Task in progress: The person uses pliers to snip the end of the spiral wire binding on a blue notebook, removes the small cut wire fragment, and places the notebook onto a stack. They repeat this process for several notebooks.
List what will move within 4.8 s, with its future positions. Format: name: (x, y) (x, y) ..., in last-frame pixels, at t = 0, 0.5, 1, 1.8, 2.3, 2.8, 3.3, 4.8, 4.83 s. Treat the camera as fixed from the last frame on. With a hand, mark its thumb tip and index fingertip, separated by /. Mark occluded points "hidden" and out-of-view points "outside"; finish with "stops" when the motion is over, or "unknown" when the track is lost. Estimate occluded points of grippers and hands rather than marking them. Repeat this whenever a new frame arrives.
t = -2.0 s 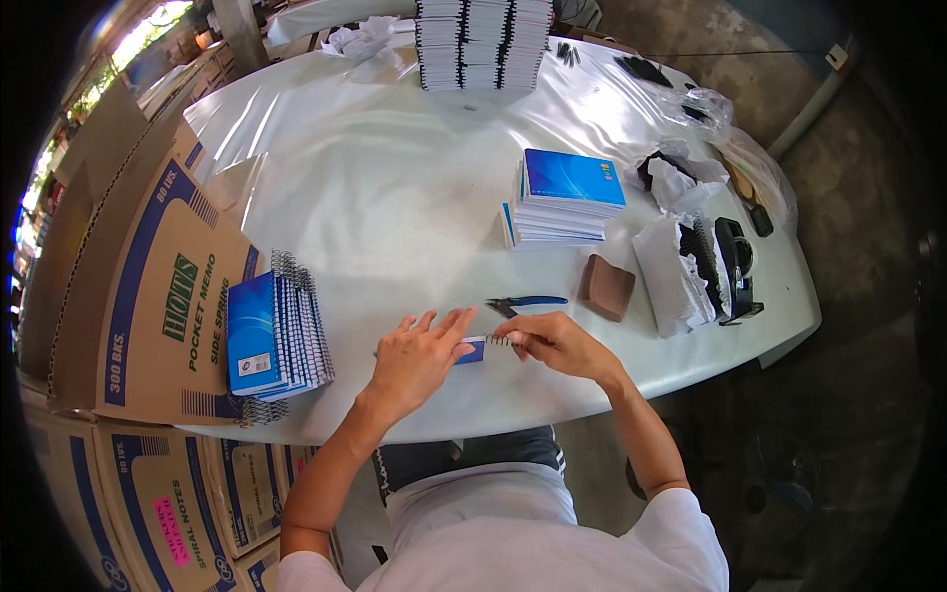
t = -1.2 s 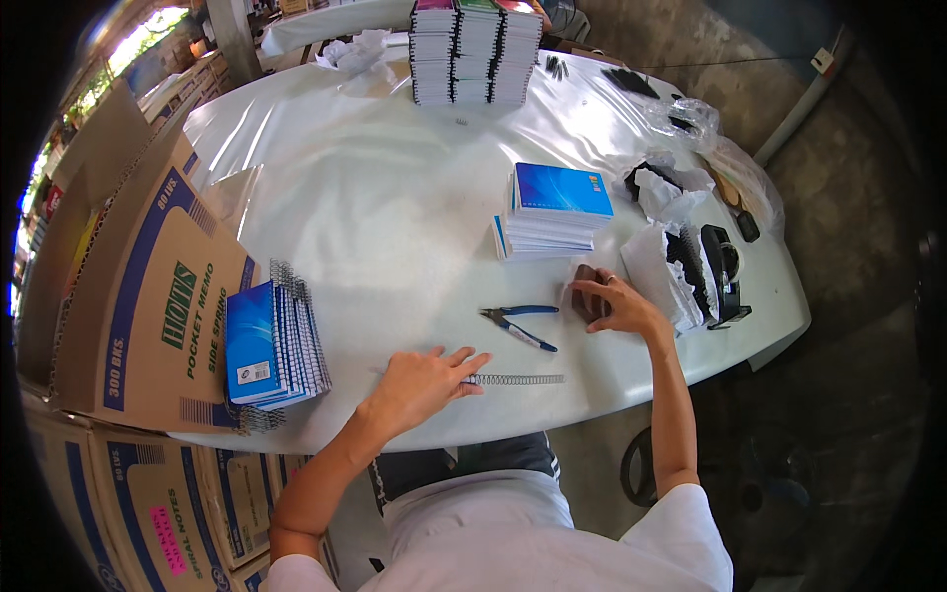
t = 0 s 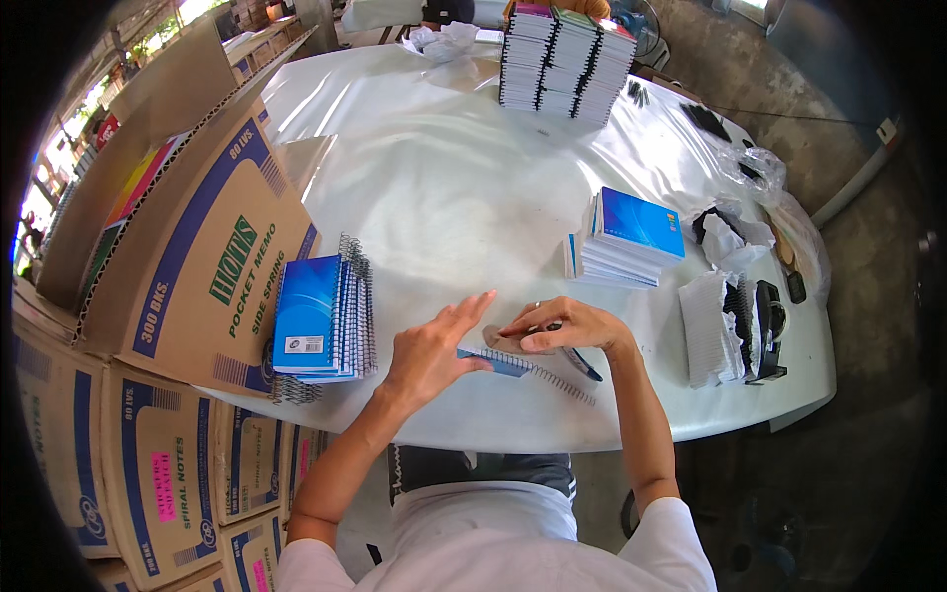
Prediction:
blue-handled pliers: (577, 361) (577, 361) (577, 361) (577, 361) (565, 338) (495, 370) (550, 340) (567, 342) (567, 342)
brown rubber pad: (511, 339) (514, 337) (505, 337) (514, 318) (636, 345) stops
blue pocket notebook: (485, 361) (484, 356) (494, 355) (495, 356) (488, 337) (462, 313) (322, 278) (302, 312) (302, 312)
blue pocket notebook: (641, 223) (641, 223) (641, 223) (641, 223) (641, 223) (641, 223) (641, 223) (649, 220) (628, 255)
black spiral wire coil: (539, 373) (531, 357) (516, 357) (508, 350) (500, 326) (480, 309) (359, 269) hidden hidden
left hand: (484, 372)/(487, 290) (481, 362)/(445, 285) (482, 353)/(447, 281) (478, 352)/(473, 303) (479, 349)/(478, 310) (460, 345)/(465, 295) (343, 328)/(342, 269) (456, 390)/(454, 332) (478, 391)/(483, 337)
right hand: (530, 352)/(507, 338) (524, 341)/(504, 331) (518, 335)/(498, 326) (515, 328)/(511, 312) (561, 356)/(561, 326) (495, 389)/(487, 357) (550, 351)/(549, 329) (649, 260)/(653, 259) (633, 272)/(635, 276)

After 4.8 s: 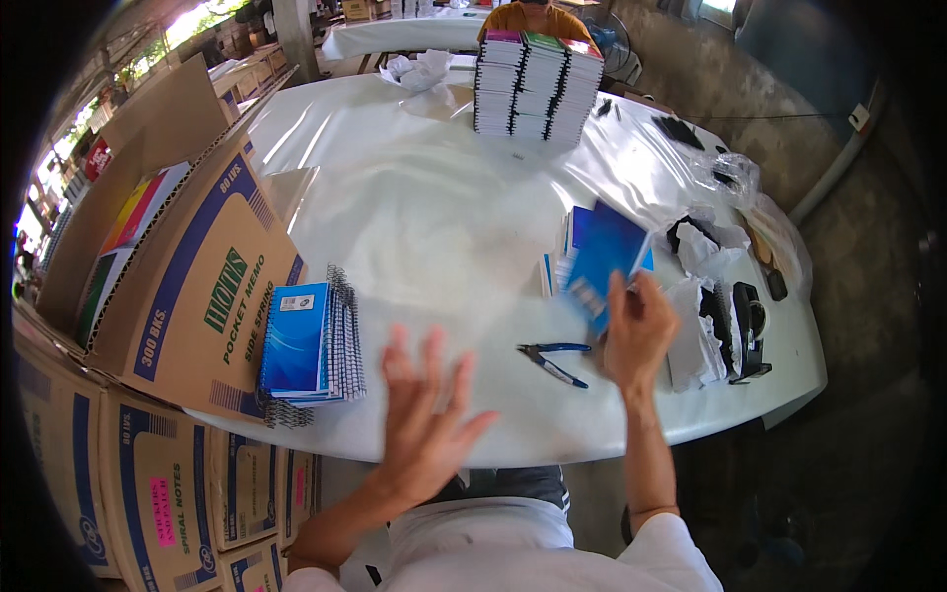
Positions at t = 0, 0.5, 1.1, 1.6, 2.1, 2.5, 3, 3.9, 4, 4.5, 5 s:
brown rubber pad: (604, 352) (604, 352) (604, 352) (604, 352) (604, 352) (604, 352) (604, 352) (527, 386) (532, 373) (506, 370) (496, 349)
blue pocket notebook: (605, 266) (477, 379) (492, 391) (488, 389) (491, 387) (489, 388) (487, 383) (476, 398) (479, 390) (473, 385) (466, 374)
black spiral wire coil: hidden hidden hidden (710, 302) (555, 372) (539, 386) (554, 375) (537, 402) (554, 408) (530, 387) (531, 375)
left hand: (467, 403)/(468, 351) (462, 392)/(466, 349) (503, 395)/(513, 359) (499, 393)/(510, 355) (501, 391)/(508, 354) (503, 391)/(511, 353) (504, 387)/(510, 348) (495, 408)/(506, 335) (486, 405)/(493, 331) (480, 394)/(483, 325) (475, 380)/(467, 314)
right hand: (611, 283)/(613, 286) (498, 389)/(504, 367) (713, 301)/(719, 297) (720, 291)/(720, 290) (554, 376)/(548, 359) (534, 401)/(527, 392) (534, 382)/(536, 374) (565, 385)/(537, 366) (542, 378)/(516, 369) (529, 366)/(506, 359) (517, 369)/(498, 343)

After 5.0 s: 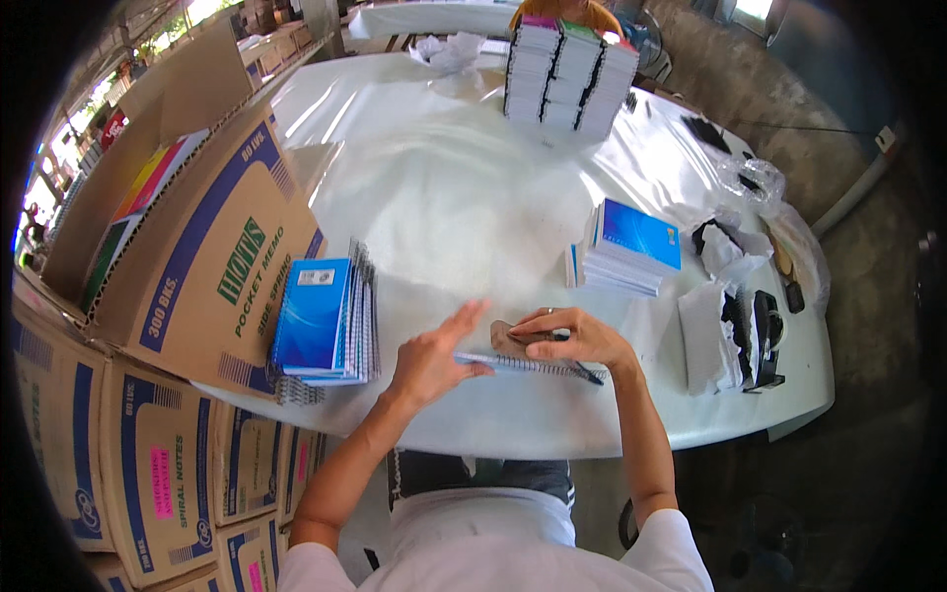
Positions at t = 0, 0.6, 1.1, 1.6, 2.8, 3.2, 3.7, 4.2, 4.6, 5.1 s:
blue-handled pliers: (587, 373) (587, 373) (587, 373) (587, 373) (587, 373) (531, 362) (505, 374) (512, 364) (558, 359) (565, 358)
brown rubber pad: (515, 339) (519, 354) (529, 348) (531, 340) (648, 340) (651, 353) stops
blue pocket notebook: (481, 363) (477, 350) (488, 359) (491, 356) (478, 338) (475, 316) (475, 310) (434, 296) (318, 305) (309, 312)
black spiral wire coil: (547, 367) (563, 353) (538, 378) (534, 363) (489, 321) (484, 309) (484, 305) (463, 295) (348, 299) hidden
left hand: (490, 369)/(485, 302) (491, 353)/(495, 333) (485, 361)/(474, 280) (486, 359)/(449, 275) (463, 337)/(469, 306) (475, 342)/(465, 297) (475, 340)/(472, 292) (438, 339)/(435, 278) (371, 383)/(336, 305) (455, 386)/(475, 349)
right hand: (534, 360)/(515, 333) (539, 374)/(506, 352) (549, 360)/(523, 344) (545, 348)/(521, 339) (622, 357)/(628, 329) (529, 383)/(528, 350) (503, 394)/(499, 360) (525, 373)/(508, 352) (580, 336)/(576, 308) (631, 258)/(634, 239)

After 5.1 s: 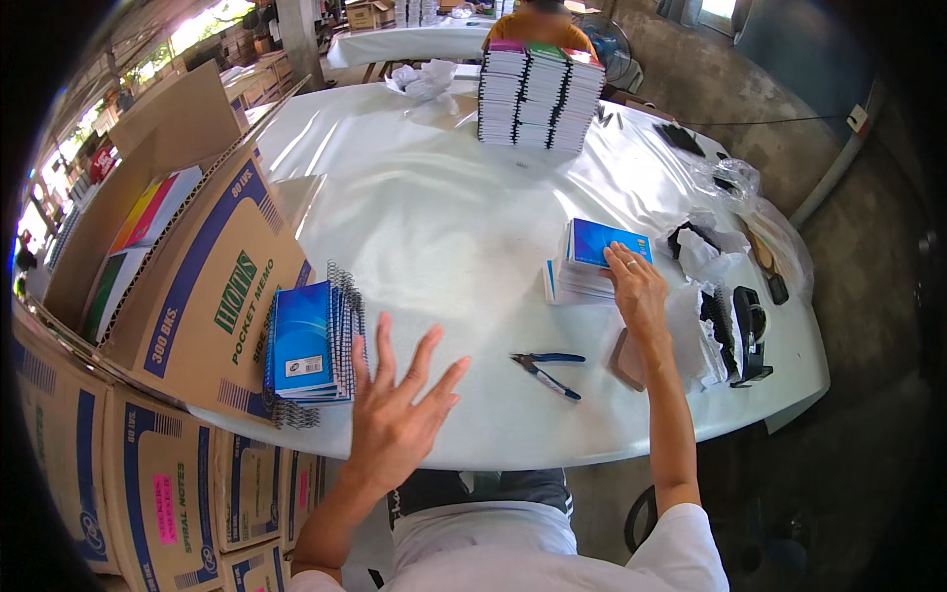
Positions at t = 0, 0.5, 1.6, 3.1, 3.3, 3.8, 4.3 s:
blue pocket notebook: (608, 246) (600, 263) (536, 348) (641, 348) (601, 353) (469, 385) (481, 379)
left hand: (444, 400)/(459, 364) (538, 405)/(539, 337) (533, 418)/(541, 354) (590, 245)/(567, 196) (573, 397)/(604, 347) (458, 393)/(456, 345) (498, 387)/(495, 328)
right hand: (609, 269)/(610, 250) (613, 269)/(617, 266) (566, 334)/(552, 333) (663, 356)/(663, 350) (616, 366)/(619, 359) (490, 396)/(497, 374) (494, 399)/(492, 374)

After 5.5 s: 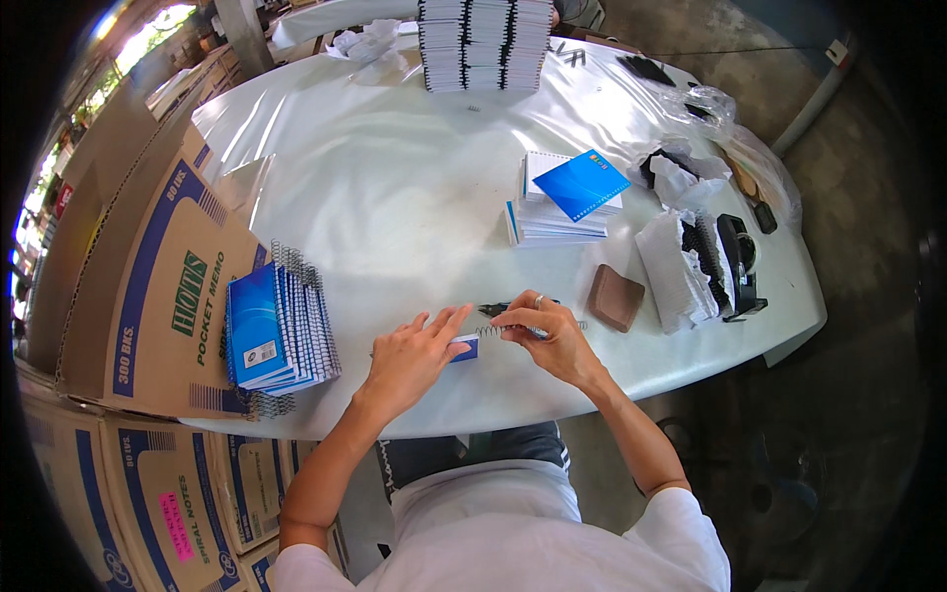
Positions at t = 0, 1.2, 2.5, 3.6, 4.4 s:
blue-handled pliers: (503, 309) (503, 309) (503, 309) (509, 304) (445, 368)
brown rubber pad: (614, 297) (549, 310) (455, 311) (605, 290) (605, 290)
blue pocket notebook: (450, 349) (443, 365) (435, 342) (423, 307) (395, 295)
black spiral wire coil: (530, 329) (517, 370) (469, 341) (433, 301) (421, 291)
left hand: (464, 350)/(466, 306) (472, 382)/(478, 306) (426, 343)/(370, 271) (412, 330)/(395, 290) (378, 337)/(399, 283)
right hand: (508, 335)/(496, 321) (571, 352)/(538, 318) (463, 316)/(443, 312) (521, 330)/(521, 293) (463, 357)/(443, 354)

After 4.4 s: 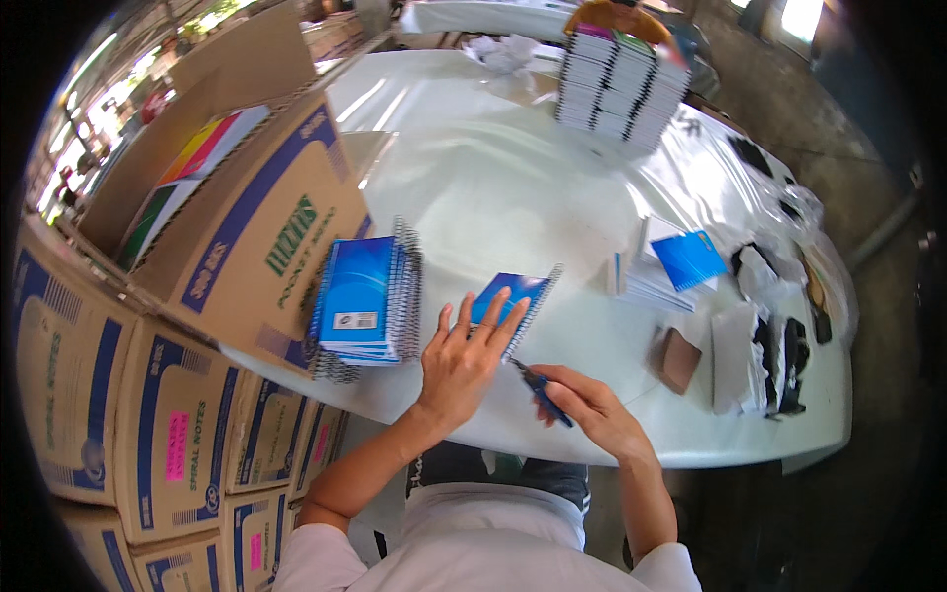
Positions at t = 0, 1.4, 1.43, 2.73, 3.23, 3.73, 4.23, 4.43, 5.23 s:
blue-handled pliers: (540, 389) (606, 359) stops
blue pocket notebook: (506, 308) (363, 297) stops
blue cover sheet: (690, 259) (690, 259) (690, 259) (675, 251) (668, 243) (677, 248) (679, 257) (692, 223) (678, 249)
left hand: (475, 341)/(517, 299) (332, 279)/(345, 249) (341, 292)/(346, 255) (575, 351)/(613, 309) (615, 269)/(633, 239) (611, 271)/(634, 246) (613, 274)/(636, 249) (604, 271)/(625, 245) (607, 273)/(634, 244)
right hand: (554, 384)/(532, 376) (382, 244)/(352, 231) (398, 238)/(371, 217) (696, 257)/(718, 263) (662, 257)/(669, 226) (676, 246)/(678, 226) (683, 275)/(683, 256) (712, 213)/(705, 188) (671, 265)/(672, 257)

